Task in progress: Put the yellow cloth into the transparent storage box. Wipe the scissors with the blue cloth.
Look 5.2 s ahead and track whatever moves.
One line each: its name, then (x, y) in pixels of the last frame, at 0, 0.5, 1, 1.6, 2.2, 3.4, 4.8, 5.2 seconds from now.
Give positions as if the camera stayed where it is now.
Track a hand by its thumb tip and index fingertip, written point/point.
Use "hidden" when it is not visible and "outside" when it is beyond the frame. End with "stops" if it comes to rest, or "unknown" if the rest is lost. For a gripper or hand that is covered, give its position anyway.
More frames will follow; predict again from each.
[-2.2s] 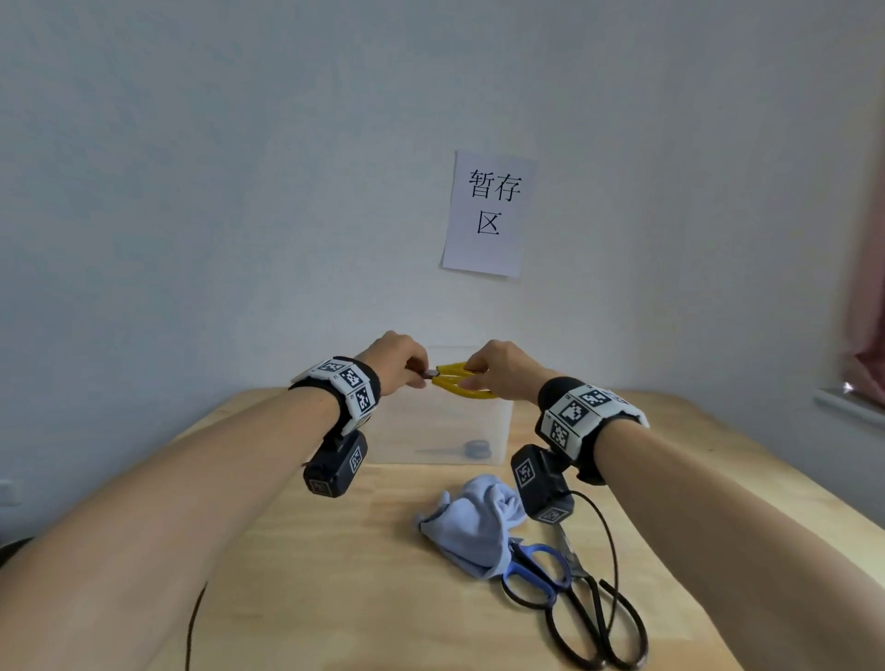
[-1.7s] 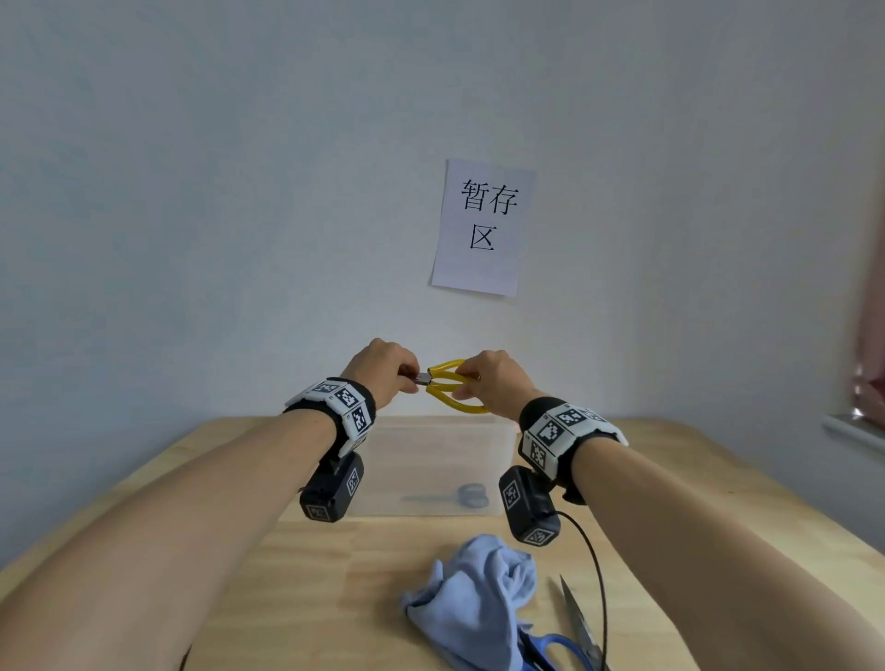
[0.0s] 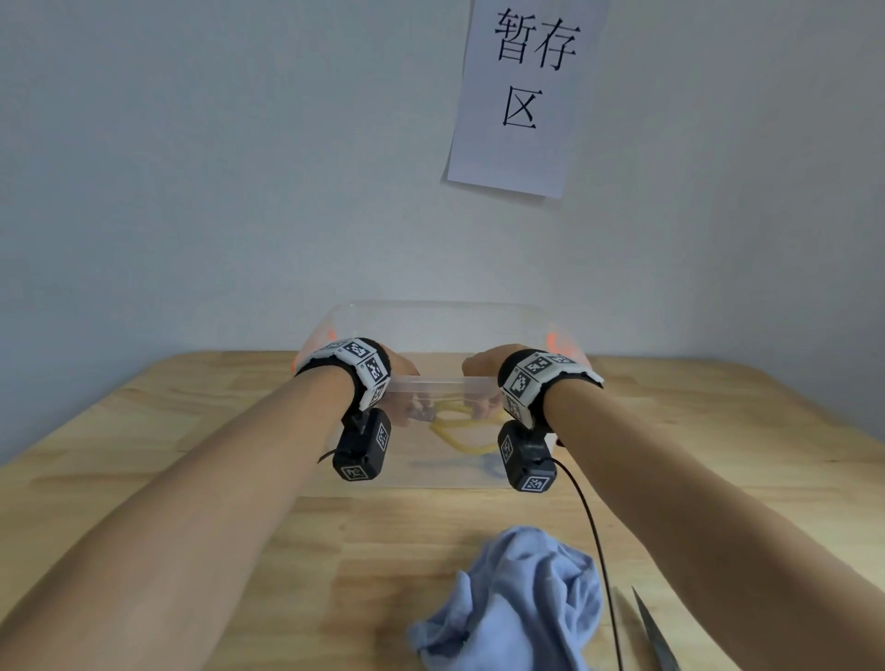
yellow-handled scissors: (451, 422) (457, 435) (464, 450) stops
blue-handled scissors: outside outside outside outside outside outside (554, 572) (493, 563)
light blue cloth: (514, 609) (514, 609) (514, 609) (514, 609) (514, 609) (552, 634) outside outside

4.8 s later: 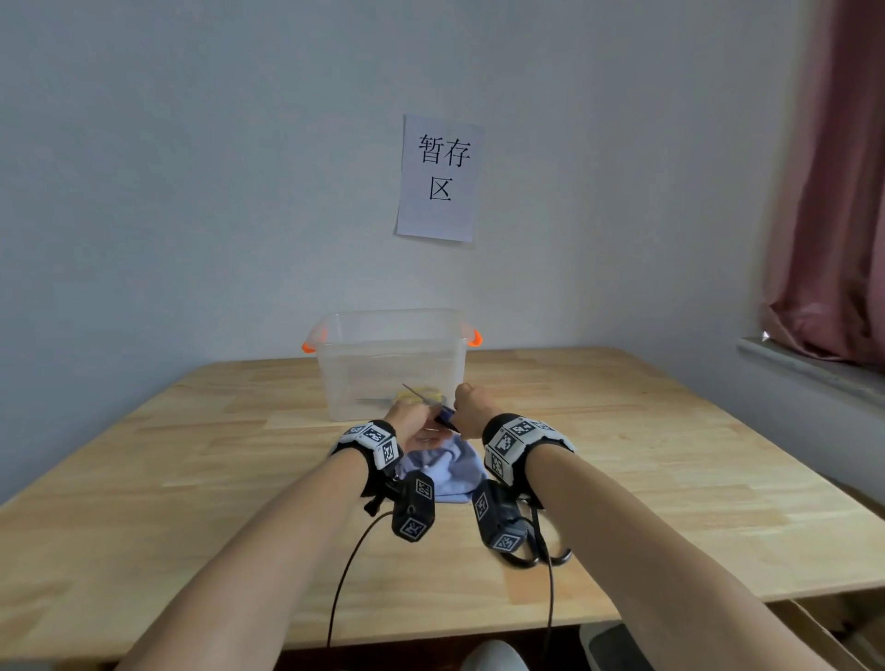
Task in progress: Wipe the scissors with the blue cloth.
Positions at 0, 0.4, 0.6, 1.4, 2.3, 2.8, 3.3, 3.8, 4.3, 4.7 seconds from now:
blue-handled scissors: (440, 414) (412, 414) (401, 409) (391, 410) (413, 389) (416, 364) (418, 366) (413, 365) (418, 369) (420, 372)
light blue cloth: (448, 469) (448, 469) (448, 469) (440, 456) (438, 434) (425, 415) (425, 414) (423, 411) (425, 419) (426, 421)
left hand: (441, 408)/(449, 421) (413, 437)/(421, 431) (387, 424)/(402, 426) (403, 417)/(386, 421) (407, 389)/(408, 395) (410, 364)/(411, 372) (409, 366)/(409, 373) (405, 364)/(407, 372) (410, 368)/(411, 374) (413, 369)/(411, 378)
right hand: (456, 406)/(461, 398) (439, 409)/(432, 404) (447, 393)/(436, 390) (463, 416)/(474, 422) (442, 374)/(441, 392) (436, 358)/(433, 369) (426, 353)/(431, 367) (433, 355)/(423, 362) (422, 367)/(429, 367) (420, 364)/(418, 383)

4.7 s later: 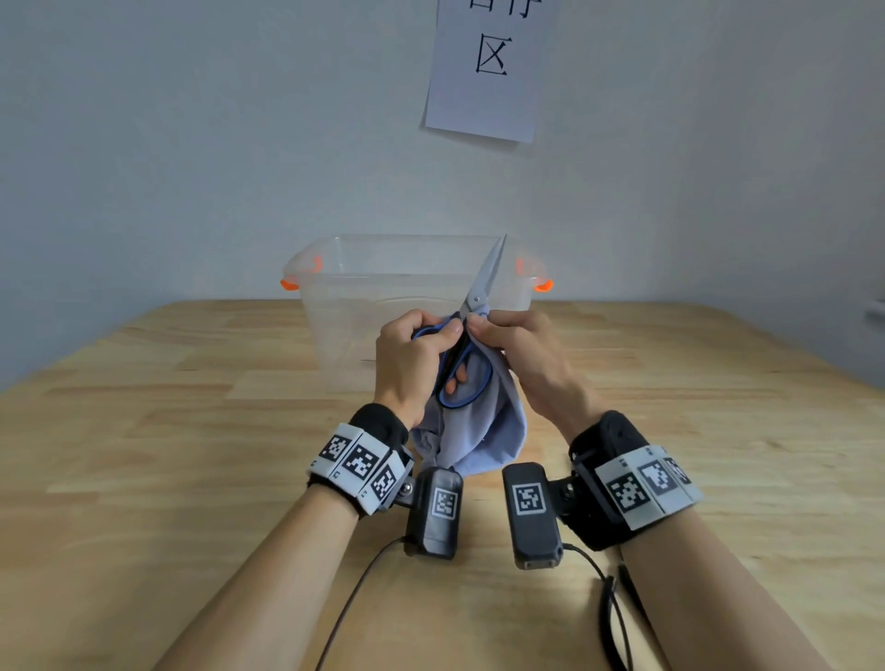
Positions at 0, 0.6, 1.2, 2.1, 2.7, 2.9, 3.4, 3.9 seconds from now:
left hand: (455, 324)/(451, 340) (453, 319)/(447, 338) (452, 322)/(448, 340) (449, 319)/(446, 336) (453, 327)/(437, 350) stops
right hand: (468, 317)/(463, 347) (475, 296)/(471, 347) (469, 314)/(461, 335) (477, 319)/(459, 327) (469, 315)/(502, 349) (474, 311)/(493, 354) (481, 311)/(456, 335) (469, 323)/(459, 351)

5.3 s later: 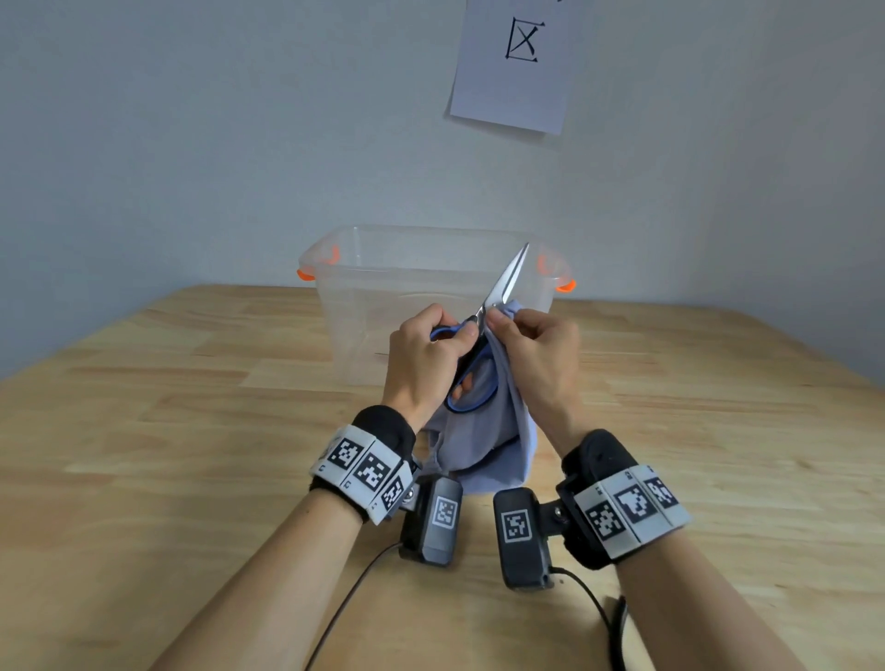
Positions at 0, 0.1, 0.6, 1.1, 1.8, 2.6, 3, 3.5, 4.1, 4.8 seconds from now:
right hand: (490, 311)/(511, 353) (492, 308)/(510, 352) (489, 324)/(480, 342) (502, 300)/(528, 351) (500, 306)/(519, 355) (503, 314)/(482, 326) (483, 323)/(469, 346) (502, 316)/(513, 359) (481, 326)/(477, 355) (483, 330)/(484, 362)

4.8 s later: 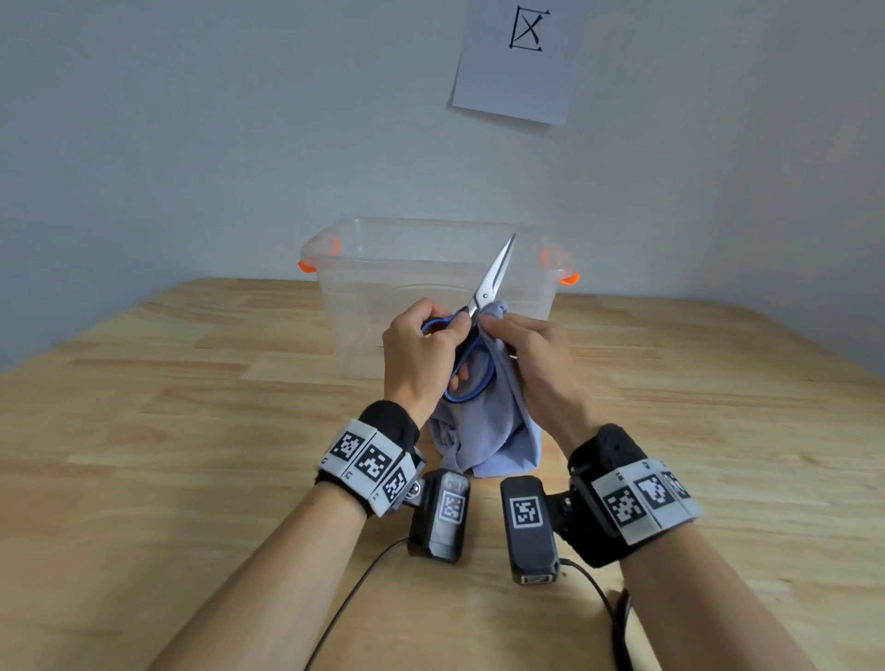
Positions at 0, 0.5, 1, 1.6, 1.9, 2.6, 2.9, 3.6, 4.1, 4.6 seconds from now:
blue-handled scissors: (473, 321) (473, 323) (481, 335) (486, 340) (483, 338) (490, 342) (476, 334) (479, 334) (479, 331) (484, 339)
light blue cloth: (491, 408) (494, 406) (496, 412) (499, 412) (500, 412) (505, 413) (493, 417) (508, 394) (502, 405) (496, 413)
left hand: (461, 317)/(449, 338) (460, 318)/(451, 339) (468, 325)/(461, 346) (475, 330)/(472, 351) (473, 325)/(473, 347) (479, 331)/(475, 354) (467, 325)/(466, 346) (468, 325)/(466, 349) (466, 324)/(466, 343) (476, 328)/(477, 348)
right hand: (486, 322)/(486, 354) (504, 317)/(498, 331) (495, 311)/(483, 329) (508, 295)/(510, 342) (505, 293)/(505, 342) (522, 294)/(532, 346) (495, 304)/(511, 358) (539, 299)/(518, 326) (492, 314)/(481, 316) (493, 301)/(495, 332)

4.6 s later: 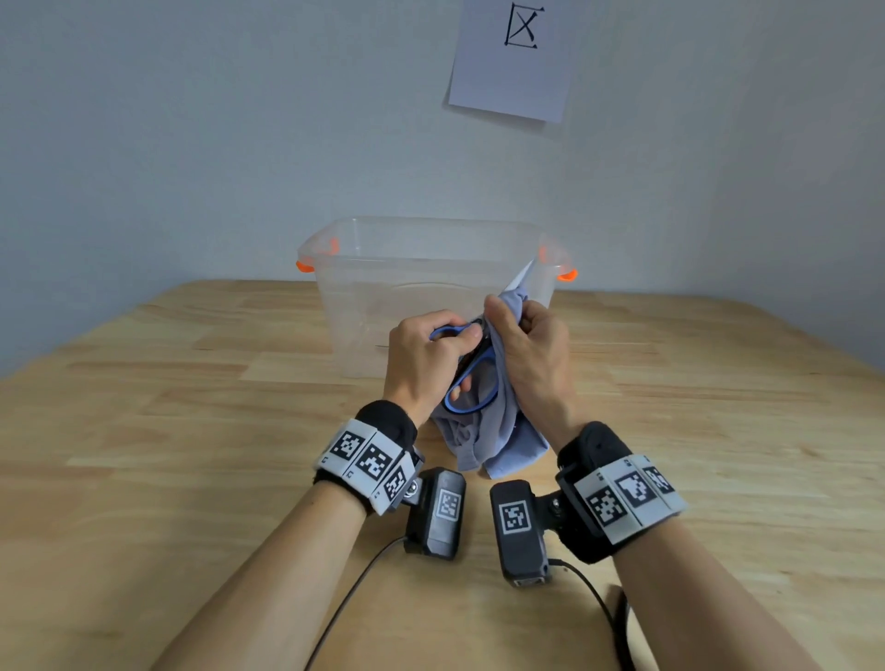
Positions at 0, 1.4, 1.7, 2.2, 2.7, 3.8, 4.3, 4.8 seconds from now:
right hand: (491, 298)/(493, 329) (524, 291)/(526, 345) (528, 293)/(495, 322) (495, 314)/(477, 319) (496, 307)/(478, 317) (500, 295)/(497, 333) (515, 299)/(504, 325) (521, 303)/(504, 322)

